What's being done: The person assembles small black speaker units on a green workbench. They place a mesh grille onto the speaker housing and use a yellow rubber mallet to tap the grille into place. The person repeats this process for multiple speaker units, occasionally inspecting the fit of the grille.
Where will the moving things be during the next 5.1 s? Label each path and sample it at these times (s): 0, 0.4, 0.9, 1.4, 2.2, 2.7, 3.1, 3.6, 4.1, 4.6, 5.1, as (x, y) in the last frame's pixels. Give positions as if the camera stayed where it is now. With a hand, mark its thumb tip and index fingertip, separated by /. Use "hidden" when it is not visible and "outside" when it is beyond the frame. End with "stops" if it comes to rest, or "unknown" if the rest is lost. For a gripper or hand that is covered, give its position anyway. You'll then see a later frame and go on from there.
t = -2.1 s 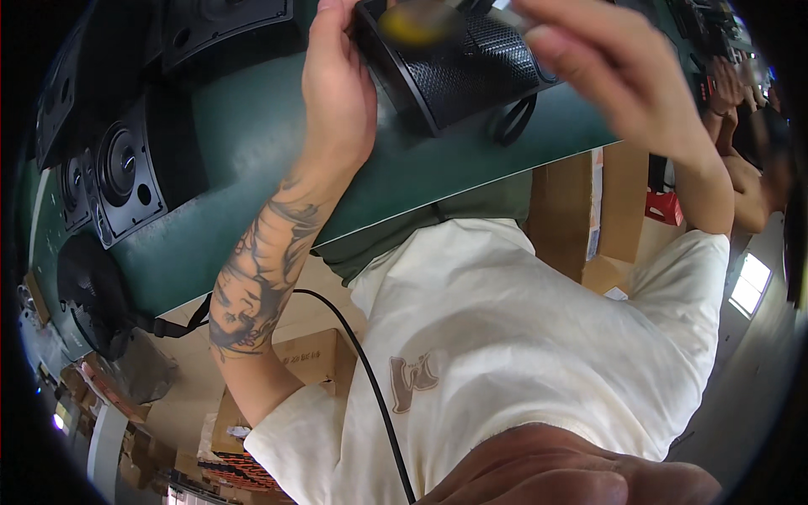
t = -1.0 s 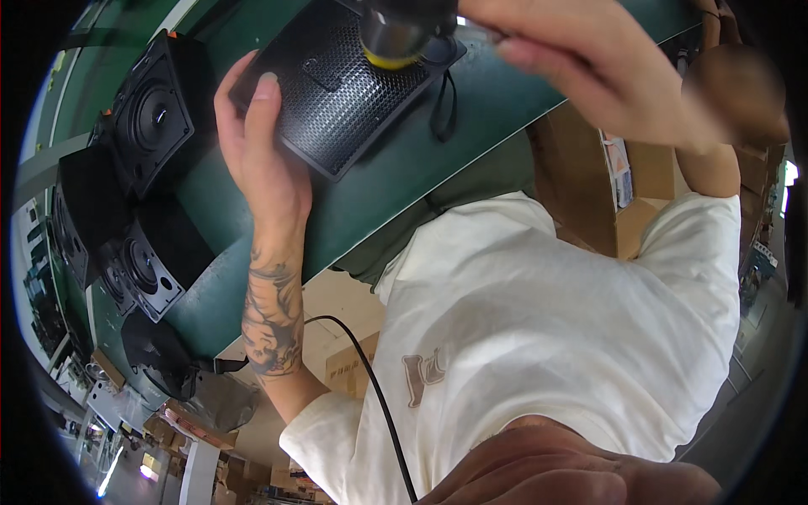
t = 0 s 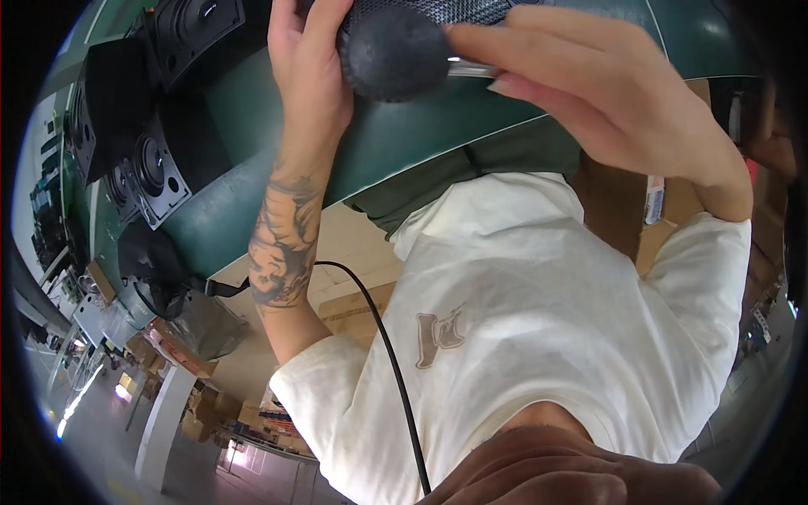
yellow-tipped rubber mallet: (461, 67) outside outside (626, 7) stops
small black speaker: (436, 19) (443, 24) outside outside hidden hidden hidden hidden hidden hidden hidden
small black speaker: hidden hidden hidden hidden hidden hidden hidden (446, 63) (464, 55) stops
left hand: outside outside (406, 99)/outside unknown
right hand: (527, 104)/(462, 45) (639, 6)/outside (650, 10)/outside (582, 49)/(571, 30) (643, 86)/(636, 71) unknown

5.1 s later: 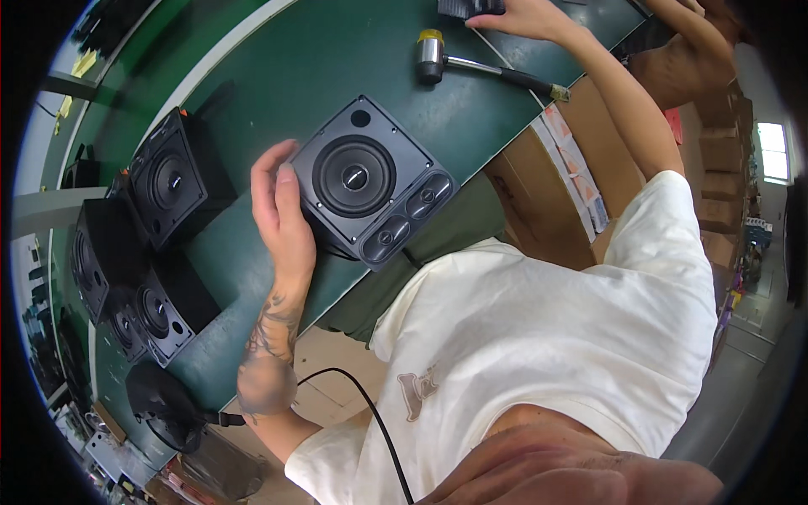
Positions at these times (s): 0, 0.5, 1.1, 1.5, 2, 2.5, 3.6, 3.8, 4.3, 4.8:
small black speaker: (366, 182) (371, 179) (370, 180) (372, 187) (374, 188) (385, 186) (394, 191) (392, 194) (381, 190) (388, 190)
black mesh grille: hidden hidden hidden (364, 162) (364, 173) (380, 175) (386, 179) (385, 179) (374, 177) (383, 180)
black mesh grille: (470, 8) (482, 26) (498, 55) stops
left hand: (283, 169)/(289, 146) (285, 165)/(295, 143) (285, 164)/(292, 138) (267, 164)/(299, 125) (295, 155)/(296, 116) (285, 152)/(308, 116) (286, 150)/(317, 119) (282, 149)/(313, 120) (281, 146)/(321, 124) (301, 152)/(325, 123)
right hand: (475, 27)/outside (476, 32)/outside outside (347, 143)/(317, 121) (401, 198)/(309, 138) (405, 171)/(329, 152) (413, 159)/(340, 148) (409, 160)/(341, 155) (411, 185)/(341, 174) (409, 184)/(341, 177)

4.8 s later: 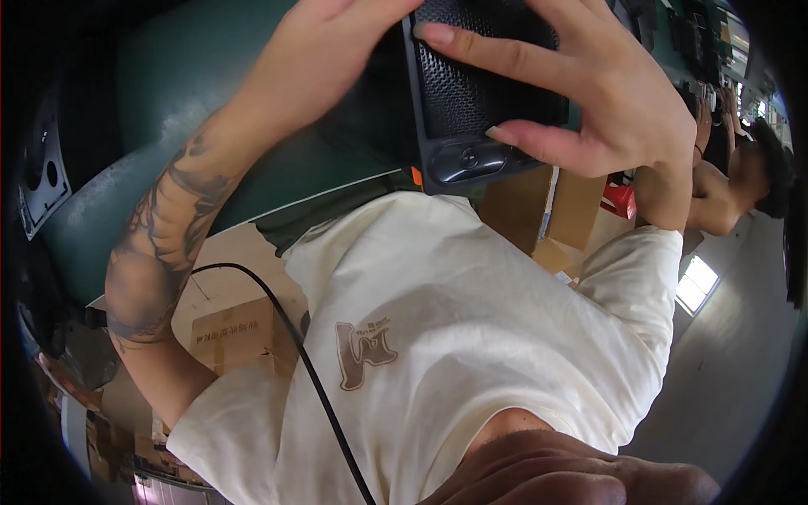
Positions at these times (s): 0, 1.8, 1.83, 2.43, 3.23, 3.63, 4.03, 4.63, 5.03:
small black speaker: (486, 88) outside outside outside outside outside outside outside outside
black mesh grille: (490, 73) outside outside outside outside outside outside outside outside
left hand: outside (400, 14)/outside (412, 11)/outside unknown
right hand: (506, 100)/(446, 29) (562, 13)/outside (565, 23)/outside outside outside outside outside outside outside

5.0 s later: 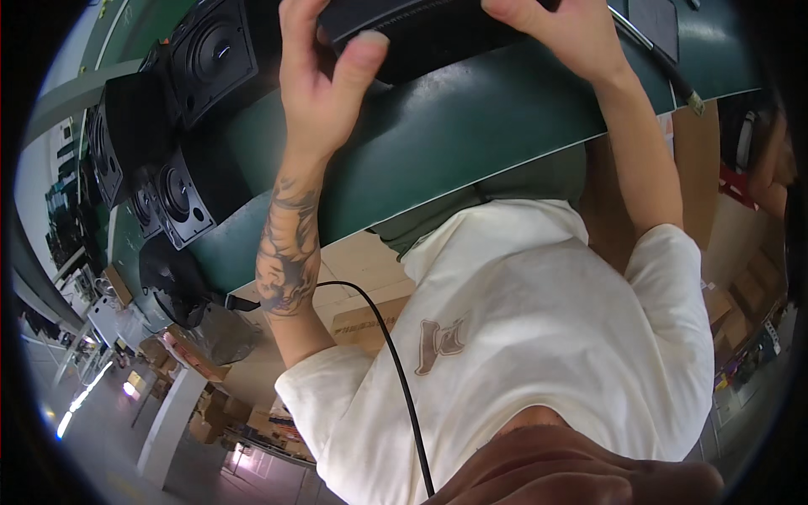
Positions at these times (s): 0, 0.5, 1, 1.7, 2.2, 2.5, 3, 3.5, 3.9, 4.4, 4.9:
yellow-tipped rubber mallet: (641, 40) (641, 40) (614, 19) outside outside (436, 11) (406, 61) (515, 82) (643, 22) outside (639, 4)
small black speaker: (429, 32) (432, 51) (444, 39) (443, 36) (439, 41) (443, 39) (444, 63) (436, 54) (444, 46) (431, 46) (451, 40)
black mesh grille: (436, 35) (422, 52) (434, 39) (437, 31) (435, 38) (440, 34) (451, 74) (423, 47) (438, 46) (418, 43) (436, 54)
left hand: (391, 41)/outside (327, 26)/outside (348, 10)/outside (388, 26)/outside (412, 45)/outside (404, 39)/outside (352, 10)/outside (349, 8)/outside (340, 19)/outside (330, 24)/outside (442, 128)/(441, 40)
right hand: (480, 9)/outside outside (613, 25)/outside outside outside outside (488, 55)/(431, 11) (576, 95)/(534, 65) (644, 32)/(639, 14) (574, 7)/outside (642, 19)/outside

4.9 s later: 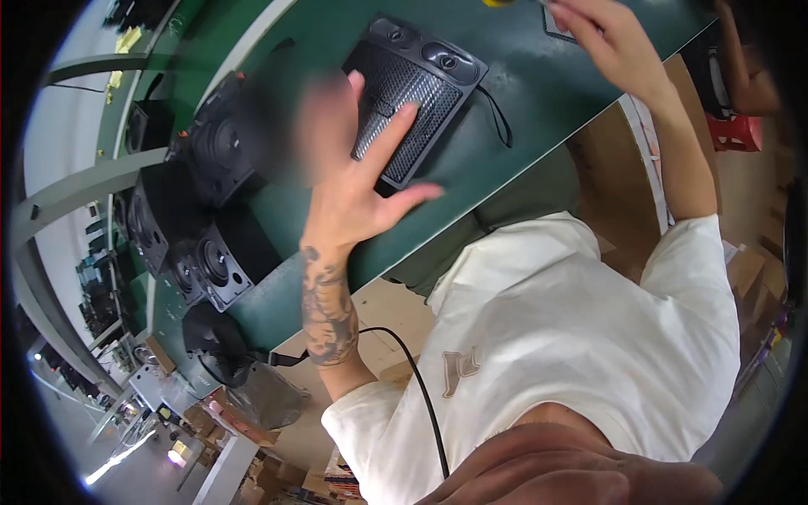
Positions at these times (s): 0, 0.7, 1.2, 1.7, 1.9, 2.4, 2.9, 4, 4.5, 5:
yellow-tipped rubber mallet: (545, 4) (540, 59) (531, 41) stops
small black speaker: (407, 101) (358, 14) outside outside outside outside outside hidden hidden hidden
small black speaker: hidden hidden hidden hidden hidden (394, 162) (387, 144) (421, 141) stops
black mesh grille: (562, 23) (562, 23) (562, 23) (562, 23) (562, 23) (562, 23) (562, 23) hidden (412, 117) (426, 114)
left hand: (421, 175)/(395, 104) (336, 60)/outside outside (370, 273)/(381, 221) (365, 237)/(373, 209) (273, 133)/(346, 100) (318, 132)/(321, 96) (343, 127)/(342, 95) (326, 128)/(342, 90) (342, 130)/(344, 91)
right hand: (556, 15)/outside (530, 84)/(524, 51) (552, 108)/(534, 68) unknown

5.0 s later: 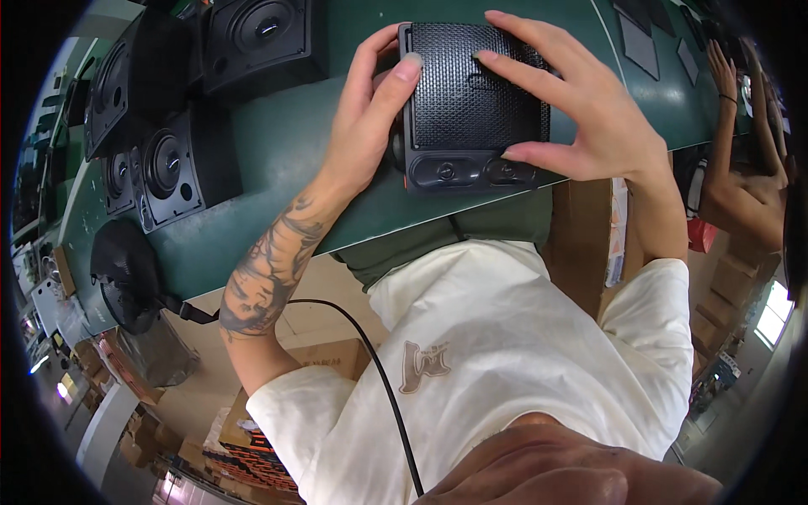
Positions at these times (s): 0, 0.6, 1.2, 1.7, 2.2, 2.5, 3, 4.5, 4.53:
small black speaker: (473, 107) (481, 104) (485, 107) (482, 132) (473, 98) (496, 69) (480, 80) (460, 81) (461, 84)
black mesh grille: (477, 88) (489, 87) (495, 89) (501, 121) (482, 78) (486, 68) (457, 105) (462, 84) (461, 86)
left hand: (407, 59)/(411, 31) (403, 62)/(403, 29) (428, 78)/(412, 24) (447, 91)/(418, 17) (401, 58)/(369, 8) (454, 107)/outside (451, 78)/outside (470, 68)/outside (487, 69)/outside
right hand: (517, 142)/(484, 59) (526, 153)/(494, 69) (530, 142)/(493, 51) (458, 76)/(427, 37) (518, 44)/(484, 4) (557, 99)/outside (503, 108)/(491, 11) (513, 60)/(563, 5) (513, 63)/(562, 5)

